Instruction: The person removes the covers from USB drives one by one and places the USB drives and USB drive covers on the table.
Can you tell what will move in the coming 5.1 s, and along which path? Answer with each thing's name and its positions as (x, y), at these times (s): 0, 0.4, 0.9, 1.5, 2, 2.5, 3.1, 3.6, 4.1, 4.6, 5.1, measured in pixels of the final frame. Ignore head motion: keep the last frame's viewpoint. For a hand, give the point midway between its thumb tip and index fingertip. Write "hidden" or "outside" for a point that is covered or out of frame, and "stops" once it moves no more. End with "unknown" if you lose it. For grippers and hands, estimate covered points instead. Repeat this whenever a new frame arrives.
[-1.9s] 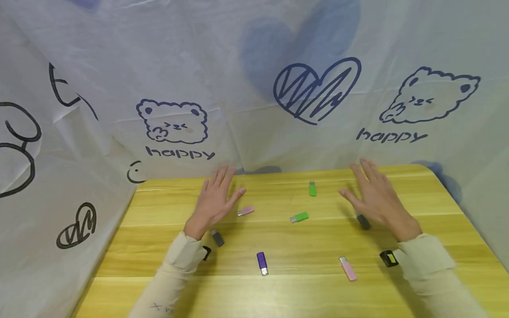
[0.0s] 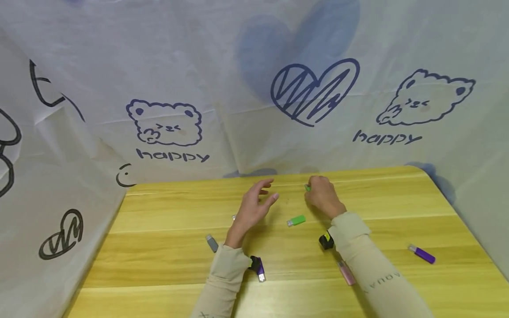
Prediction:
green USB drive: (308, 187) (313, 185) (294, 191) (286, 193) (285, 195) (283, 195) (285, 197) (290, 193) (287, 189) stops
clear USB drive cover: hidden (309, 181) (292, 184) (284, 186) (282, 187) (278, 188) (271, 184) (269, 186) (266, 188) stops
left hand: (273, 186) (278, 186) (278, 183) (278, 183) (277, 184) (275, 184) (269, 180) (267, 184) (263, 187) stops
right hand: (305, 189) (305, 183) (289, 187) (284, 189) (282, 191) (280, 192) (283, 193) (288, 189) (284, 184) (283, 186) (287, 184)

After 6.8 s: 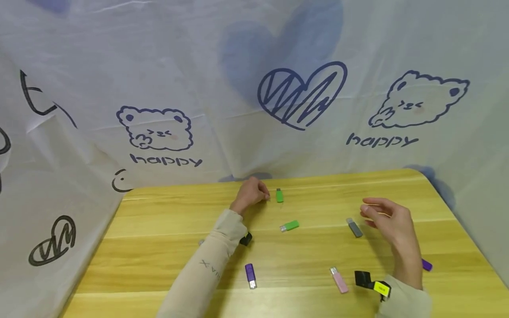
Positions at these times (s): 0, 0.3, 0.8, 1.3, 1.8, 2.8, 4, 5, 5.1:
gray USB drive: (355, 229) (355, 229) (355, 229) (352, 227) (352, 225) (307, 206) (278, 210) stops
clear USB drive cover: (349, 221) (349, 221) (349, 221) (349, 221) (348, 220) (303, 199) (273, 204) (265, 196) (261, 194)
left hand: (266, 194) (266, 191) (260, 193) (255, 195) (254, 196) (265, 196) (269, 199) (262, 193) (259, 191)
right hand: (355, 201) (354, 203) (351, 209) (345, 218) (345, 223) (302, 201) (274, 205) stops

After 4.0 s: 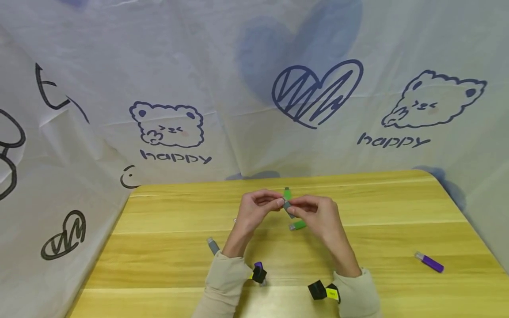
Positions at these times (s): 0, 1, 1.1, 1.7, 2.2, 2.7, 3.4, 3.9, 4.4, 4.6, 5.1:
gray USB drive: (289, 208) (290, 210) (291, 209) (312, 194) stops
clear USB drive cover: (285, 202) (276, 194) (272, 193) (270, 196) (272, 198) (271, 198) (276, 201) (286, 201) (305, 190) (305, 193) (303, 195)
left hand: (280, 197) (273, 191) (270, 190) (266, 192) (267, 194) (266, 194) (272, 197) (282, 197) (301, 189) stops
right hand: (285, 204) (287, 206) (288, 206) (307, 190) (307, 185) (307, 188) (314, 185) (329, 197) (360, 200) (367, 200) (368, 202)

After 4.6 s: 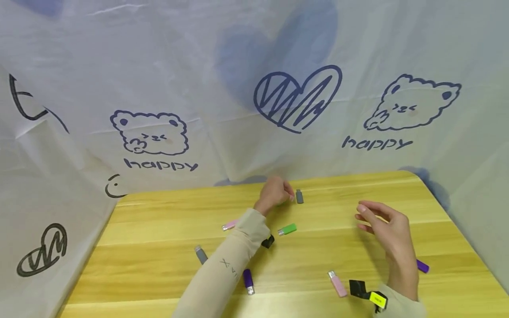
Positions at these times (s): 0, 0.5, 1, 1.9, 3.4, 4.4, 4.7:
green USB drive: (288, 230) (288, 230) (288, 230) (288, 230) (286, 230) (289, 201) (281, 204)
clear USB drive cover: (281, 232) (281, 232) (281, 232) (281, 232) (281, 230) (286, 194) (278, 196)
left hand: (289, 196) (289, 196) (283, 189) (256, 195) (253, 194) (260, 196) (264, 196)
right hand: (352, 202) (353, 204) (341, 203) (312, 201) (282, 224) (284, 198) (278, 200)

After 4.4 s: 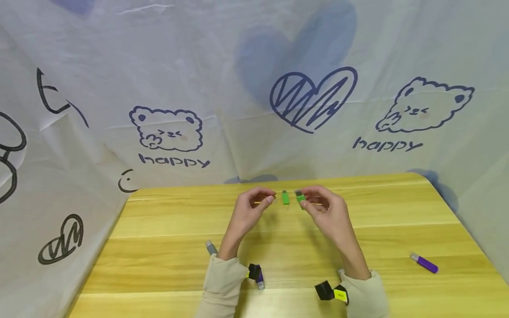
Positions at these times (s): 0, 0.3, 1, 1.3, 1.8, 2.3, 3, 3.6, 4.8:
green USB drive: (301, 199) (293, 202) (287, 206) (286, 206) (287, 207) (290, 211) (334, 190) (334, 193) (335, 195)
clear USB drive cover: (298, 193) (290, 194) (282, 199) (281, 198) (282, 200) (270, 193) (269, 195) (269, 196) (274, 200)
right hand: (296, 196) (290, 198) (284, 200) (284, 201) (284, 202) (288, 206) (328, 185) (329, 188) (341, 193)

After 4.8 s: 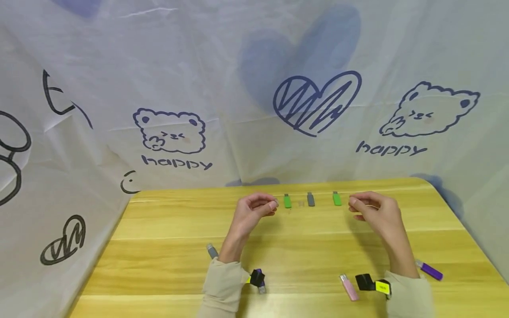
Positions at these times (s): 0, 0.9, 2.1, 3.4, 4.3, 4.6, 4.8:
clear USB drive cover: (277, 203) (318, 202) (326, 202) stops
left hand: (274, 200) (313, 200) (323, 199) (287, 195) (272, 197) stops
right hand: (344, 196) (370, 214) (405, 220) (371, 215) (343, 221) (338, 236) (337, 253)

